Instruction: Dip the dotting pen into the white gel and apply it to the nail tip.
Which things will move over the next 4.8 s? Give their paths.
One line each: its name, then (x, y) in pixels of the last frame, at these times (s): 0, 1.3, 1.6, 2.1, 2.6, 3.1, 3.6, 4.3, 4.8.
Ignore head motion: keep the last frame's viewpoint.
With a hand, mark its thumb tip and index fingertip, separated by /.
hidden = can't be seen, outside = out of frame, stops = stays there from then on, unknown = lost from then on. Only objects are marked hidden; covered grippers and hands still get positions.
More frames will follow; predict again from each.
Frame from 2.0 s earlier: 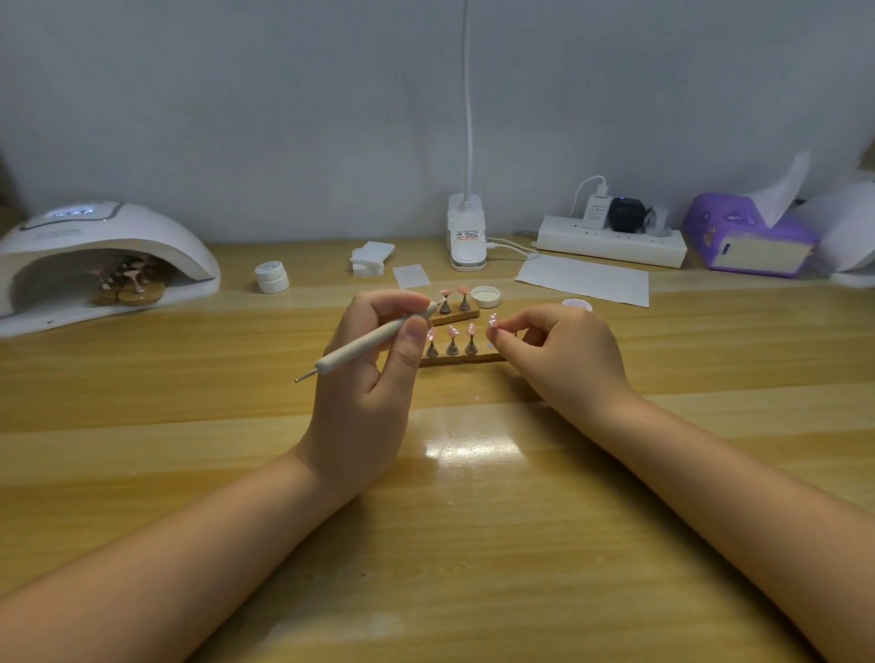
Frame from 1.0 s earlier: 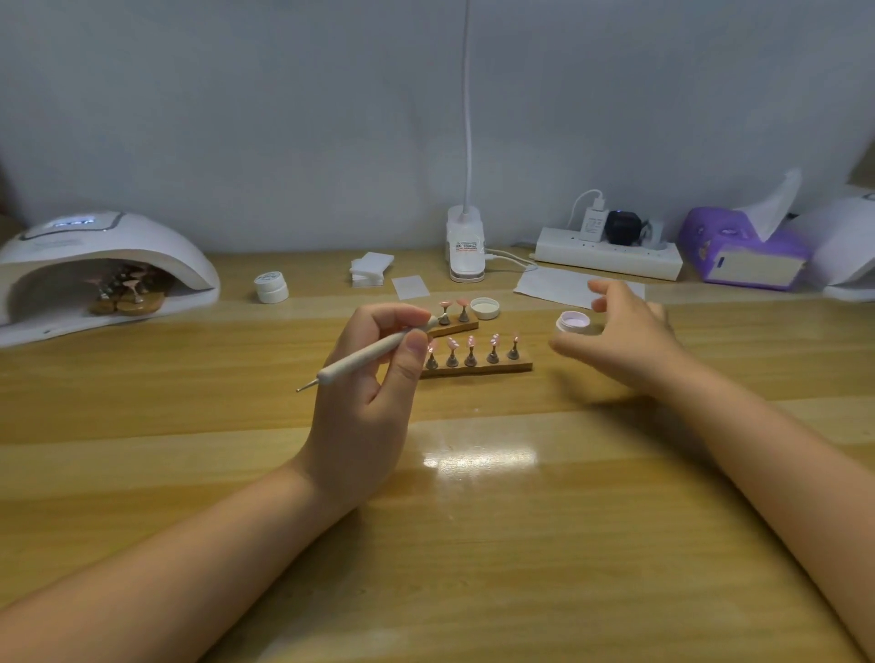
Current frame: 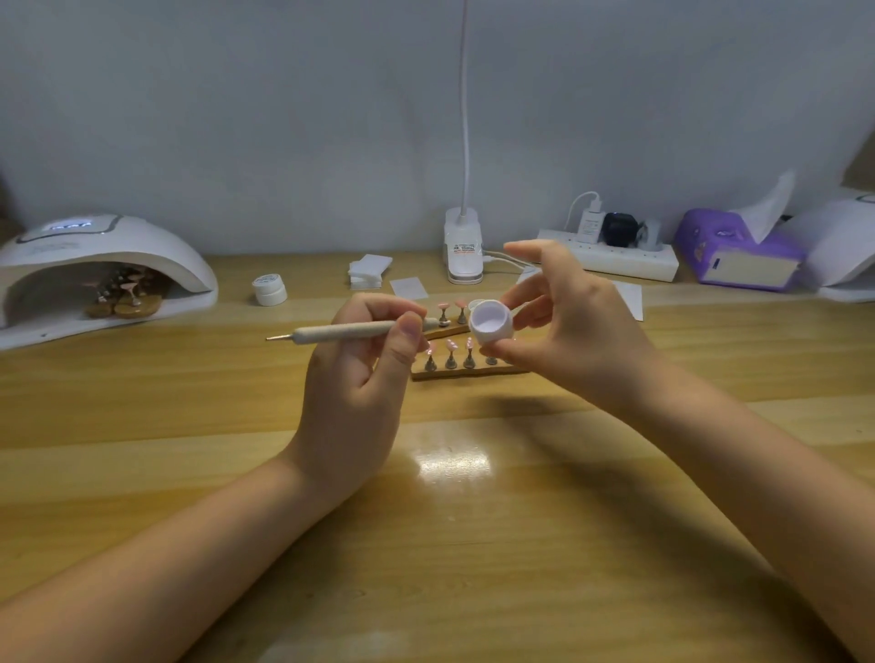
white dotting pen: (361, 329) (352, 298) (345, 289) (346, 298) (340, 309) (356, 340) (359, 341) (362, 344) (363, 347)
open white gel jar: (491, 323) (467, 329) (462, 333) (457, 336) (486, 316) (559, 322) stops
small pink nail tip on metal stand: (513, 349) (513, 349) (513, 349) (513, 349) (513, 349) (513, 349) (513, 349) (511, 347) (494, 334)
left hand: (414, 314)/(427, 312) (394, 279)/(413, 294) (364, 260)/(398, 289) (368, 270)/(388, 288) (387, 301)/(403, 285) (406, 326)/(417, 311) (405, 328)/(420, 317) (407, 331)/(421, 322) (416, 332)/(427, 318)
right hand: (478, 349)/(499, 243) (449, 352)/(477, 253) (442, 361)/(471, 258) (439, 362)/(470, 268) (467, 330)/(511, 256) (545, 326)/(589, 277) (542, 318)/(559, 319) (507, 342)/(502, 343) (494, 337)/(485, 333)

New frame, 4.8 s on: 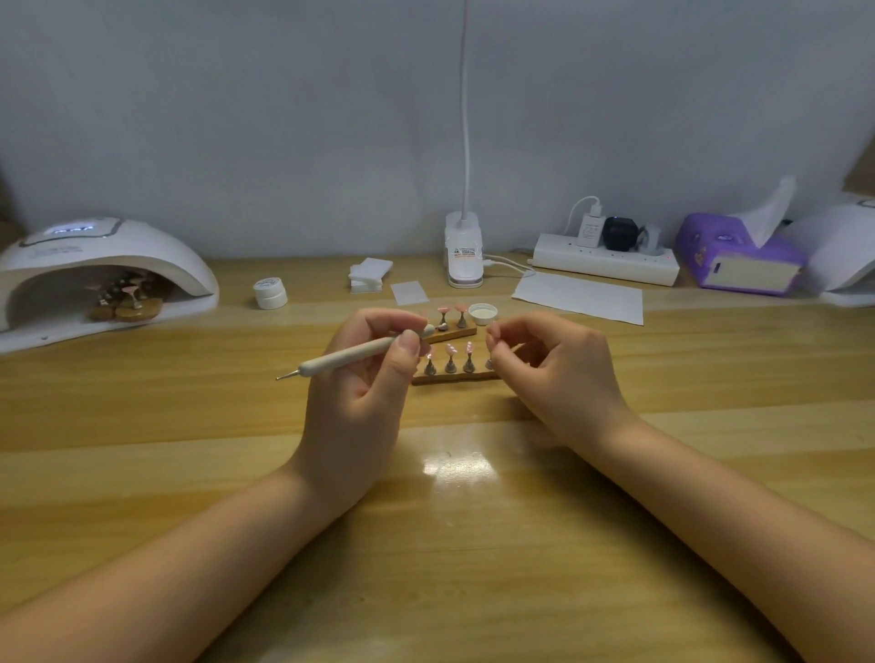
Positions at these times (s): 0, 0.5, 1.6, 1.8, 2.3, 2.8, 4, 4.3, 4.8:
white dotting pen: (362, 351) (382, 360) (386, 361) (385, 360) (381, 359) (374, 353) (385, 359) (385, 359) (371, 354)
small pink nail tip on metal stand: (492, 339) (472, 346) (466, 351) (465, 351) (466, 349) stops
left hand: (415, 337)/(427, 323) (430, 347)/(441, 333) (433, 349)/(444, 339) (433, 349)/(445, 337) (430, 346)/(441, 335) (422, 335)/(432, 322) (434, 346)/(446, 336) (434, 346)/(446, 336) (422, 333)/(433, 316)
right hand: (493, 342)/(485, 337) (474, 351)/(468, 343) stops

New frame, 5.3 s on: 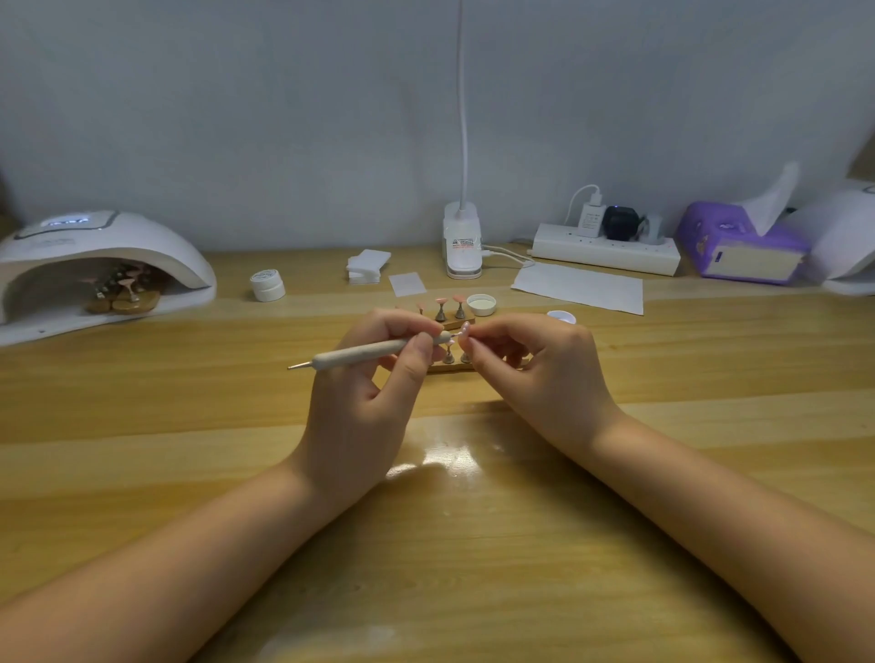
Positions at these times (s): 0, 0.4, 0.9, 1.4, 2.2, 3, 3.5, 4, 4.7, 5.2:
white dotting pen: (376, 350) (379, 350) (379, 351) (375, 366) (384, 374) (366, 342) (373, 347) stops
left hand: (429, 337)/(441, 330) (429, 336)/(440, 327) (430, 337)/(442, 330) (430, 339)/(441, 331) (441, 353)/(459, 348) (414, 323)/(429, 318) (422, 331)/(435, 325) stops

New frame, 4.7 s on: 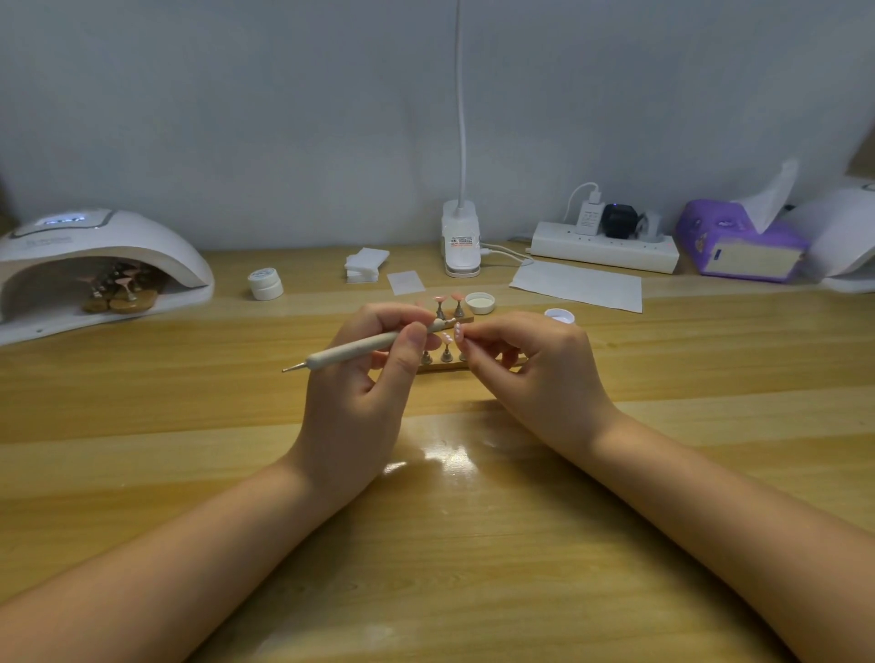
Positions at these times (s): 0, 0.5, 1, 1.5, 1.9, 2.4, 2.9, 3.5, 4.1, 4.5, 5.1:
small pink nail tip on metal stand: (459, 332) (459, 332) (460, 332) (458, 332) (459, 331) (462, 330) (462, 330) (478, 317) (484, 311) (522, 288) (506, 340)
right hand: (465, 342)/(458, 326) (464, 343)/(456, 329) (465, 340)/(457, 328) (467, 341)/(458, 329) (466, 340)/(458, 326) (467, 341)/(459, 328) (467, 340)/(459, 327) (481, 327)/(476, 310) (486, 321)/(481, 306) (518, 290)/(516, 289) (503, 334)/(507, 342)

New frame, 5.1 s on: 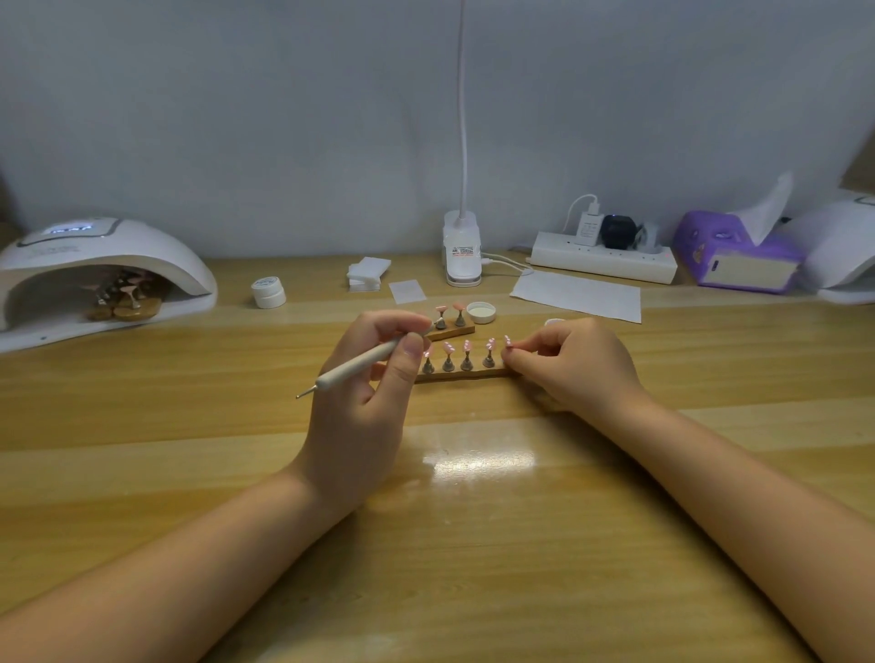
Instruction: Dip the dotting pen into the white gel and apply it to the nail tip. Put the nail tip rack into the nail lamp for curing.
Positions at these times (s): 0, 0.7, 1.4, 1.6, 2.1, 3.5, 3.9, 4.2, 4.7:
white dotting pen: (369, 358) (360, 351) (468, 307) (592, 285) (653, 312) (616, 302) (618, 303) (620, 303) (627, 304)
wooden rack with white-dotted nail tips: (466, 373) (480, 374) (745, 303) outside outside outside stops
small pink nail tip on metal stand: (507, 350) (519, 357) (794, 301) outside outside hidden hidden hidden hidden
pink nail tip on metal stand: (489, 354) (499, 356) (772, 293) outside outside hidden hidden hidden hidden
left hand: (415, 338)/(429, 323) (406, 331)/(420, 315) (509, 303)/(526, 302) (632, 278)/(646, 287) (689, 302)/(705, 309) (645, 289)/(669, 288) (647, 291)/(670, 289) (648, 293)/(674, 290) (653, 294)/(670, 300)
right hand: (504, 344)/(508, 351) (514, 378)/(521, 366) (777, 328)/(797, 331) outside outside outside outside outside (829, 244)/(854, 222)

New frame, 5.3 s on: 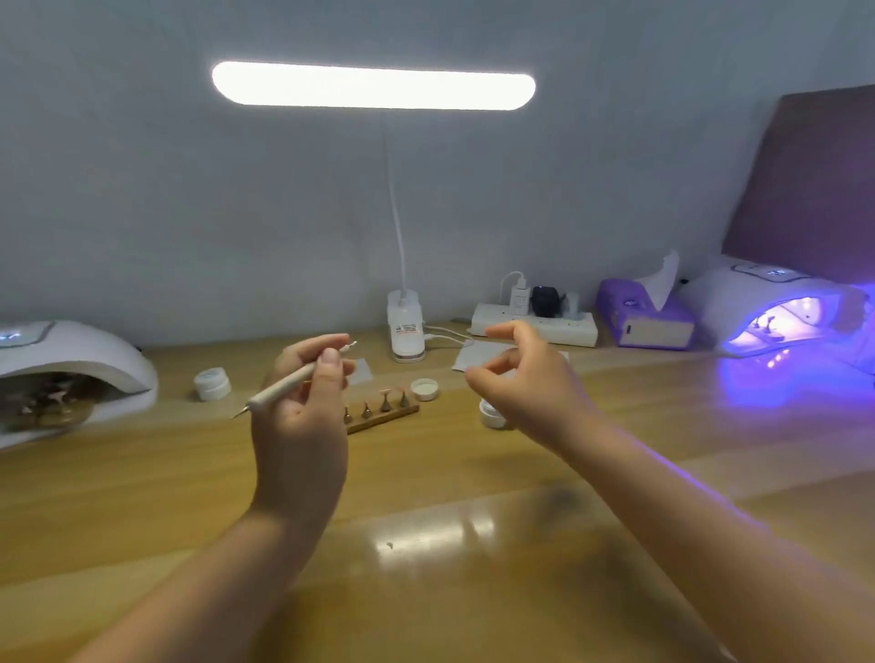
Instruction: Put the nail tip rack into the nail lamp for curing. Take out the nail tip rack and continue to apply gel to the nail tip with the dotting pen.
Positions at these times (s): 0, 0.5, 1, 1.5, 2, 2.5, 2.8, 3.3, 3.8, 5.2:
white dotting pen: (297, 379) (233, 405) (246, 413) (247, 429) (252, 433) (257, 435) (259, 435) (250, 394) (288, 387) (224, 373)
open white gel jar: (495, 413) (495, 413) (495, 413) (495, 413) (495, 413) (494, 409) (491, 411) (426, 395) (370, 425) (367, 420)
wooden rack with plain pink nail tips: (369, 420) (369, 420) (363, 438) (370, 461) stops
left hand: (325, 350)/(347, 338) (261, 379)/(277, 366) (279, 386)/(300, 373) (280, 401)/(300, 388) (286, 406)/(305, 395) (288, 410)/(308, 399) (292, 410)/(315, 402) (296, 376)/(327, 379) (335, 377)/(339, 395) (274, 363)/(297, 353)
right hand: (470, 370)/(482, 329) (404, 433)/(411, 360) (413, 428)/(426, 362) (426, 426)/(427, 401) (492, 401)/(518, 358) (481, 430)/(503, 401) (483, 423)/(499, 408) (418, 418)/(435, 386) (364, 459)/(375, 407) (354, 448)/(377, 403)

